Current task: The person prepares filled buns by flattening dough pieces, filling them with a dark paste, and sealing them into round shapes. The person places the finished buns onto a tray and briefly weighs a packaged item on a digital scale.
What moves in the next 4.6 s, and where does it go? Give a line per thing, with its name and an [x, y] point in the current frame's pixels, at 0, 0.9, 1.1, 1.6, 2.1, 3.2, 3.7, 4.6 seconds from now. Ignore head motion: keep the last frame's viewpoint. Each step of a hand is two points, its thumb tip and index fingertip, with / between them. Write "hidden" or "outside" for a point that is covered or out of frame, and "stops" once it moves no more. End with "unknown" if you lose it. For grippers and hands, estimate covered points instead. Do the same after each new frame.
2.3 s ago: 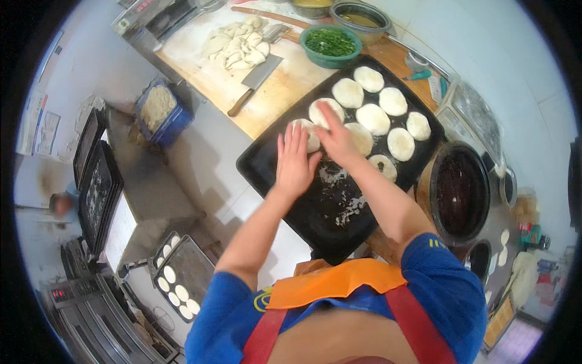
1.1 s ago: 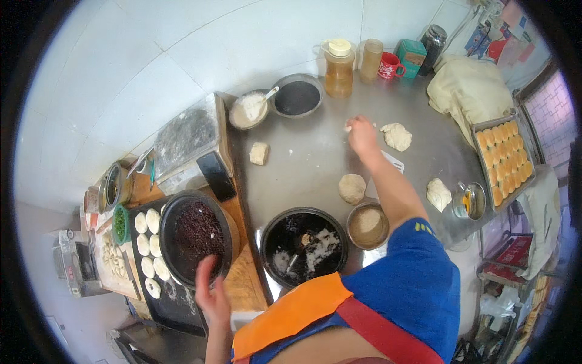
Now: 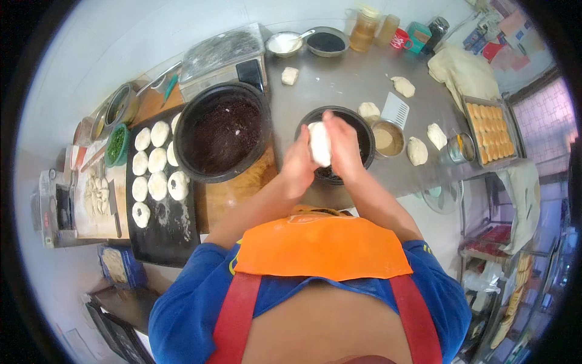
white dough piece for a filled bun: [319, 144] [314, 145] [316, 133] [292, 123] [303, 137] [300, 153] [321, 159] [318, 149]
metal filling spoon: hidden hidden hidden hidden [336, 147] [344, 170] [342, 146] hidden
left hand: [300, 123]/[313, 131] [301, 119]/[306, 126] [292, 116]/[305, 124] [291, 120]/[293, 115] [301, 125]/[304, 126] [294, 139]/[300, 140] [304, 139]/[327, 142] [303, 134]/[321, 135]
right hand: [332, 115]/[324, 127] [328, 117]/[323, 123] [317, 111]/[311, 119] [325, 157]/[319, 157] [345, 147]/[346, 147] [349, 168]/[345, 167] [361, 154]/[358, 150] [321, 158]/[329, 130]

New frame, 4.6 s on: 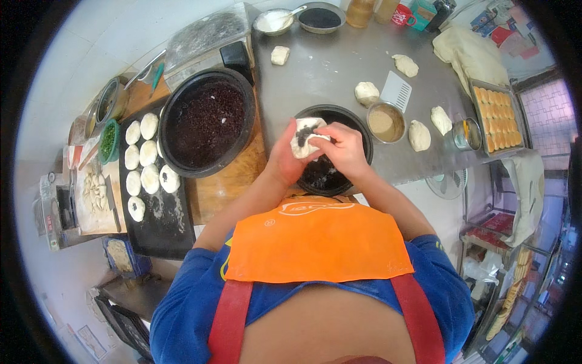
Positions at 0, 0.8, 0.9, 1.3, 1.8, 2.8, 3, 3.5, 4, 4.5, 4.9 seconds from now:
white dough piece for a filled bun: [308, 136] [314, 140] [312, 139] [306, 143] [302, 112] [334, 13] [312, 36] [165, 206] [153, 213] stops
left hand: [291, 121]/[312, 121] [298, 118]/[316, 120] [292, 116]/[311, 116] [305, 128]/[313, 122] [284, 93]/[308, 93] [259, 125]/[276, 118] [254, 94]/[282, 88] [152, 219]/[160, 204] [157, 259]/[156, 253] [170, 204]/[153, 196] [141, 212]/[146, 207]
right hand: [311, 146]/[320, 115] [320, 128]/[316, 104] [321, 131]/[317, 116] [313, 144]/[307, 138] [311, 110]/[308, 94] [334, 11]/[335, 7] [329, 30]/[305, 29] [174, 211]/[158, 193] [161, 219]/[147, 204] [152, 194]/[145, 178] [274, 131]/[273, 121]

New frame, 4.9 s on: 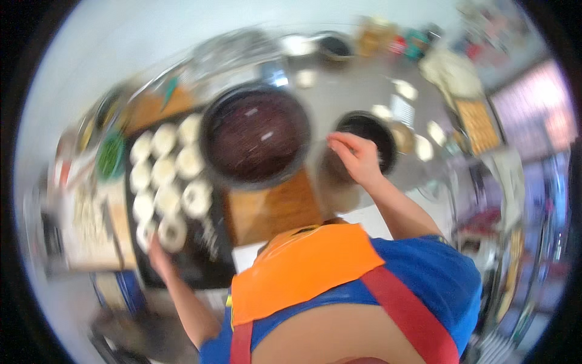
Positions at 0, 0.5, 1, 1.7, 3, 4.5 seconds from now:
round beige dough ball: [382, 113] [382, 113] [380, 118] [354, 128] [384, 102] [384, 102]
left hand: [156, 236]/[161, 230] [186, 232]/[177, 223] [289, 169]/[286, 157] [336, 114]/[340, 116] [366, 113]/[359, 107] [350, 70]/[356, 75]
right hand: [338, 146]/[335, 137] [408, 94]/[418, 98] [376, 119]/[370, 111] [356, 114]/[359, 105] [449, 143]/[453, 147] [344, 88]/[341, 68]

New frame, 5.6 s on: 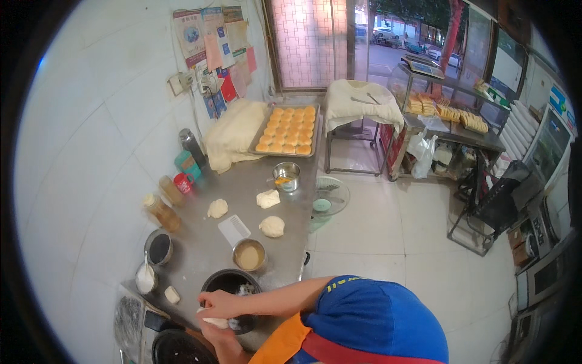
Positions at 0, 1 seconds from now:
round beige dough ball: [215, 319] [226, 305]
left hand: [190, 313]/[198, 302] [200, 311]/[216, 307]
right hand: [198, 304]/[200, 298] [202, 282]/[209, 293]

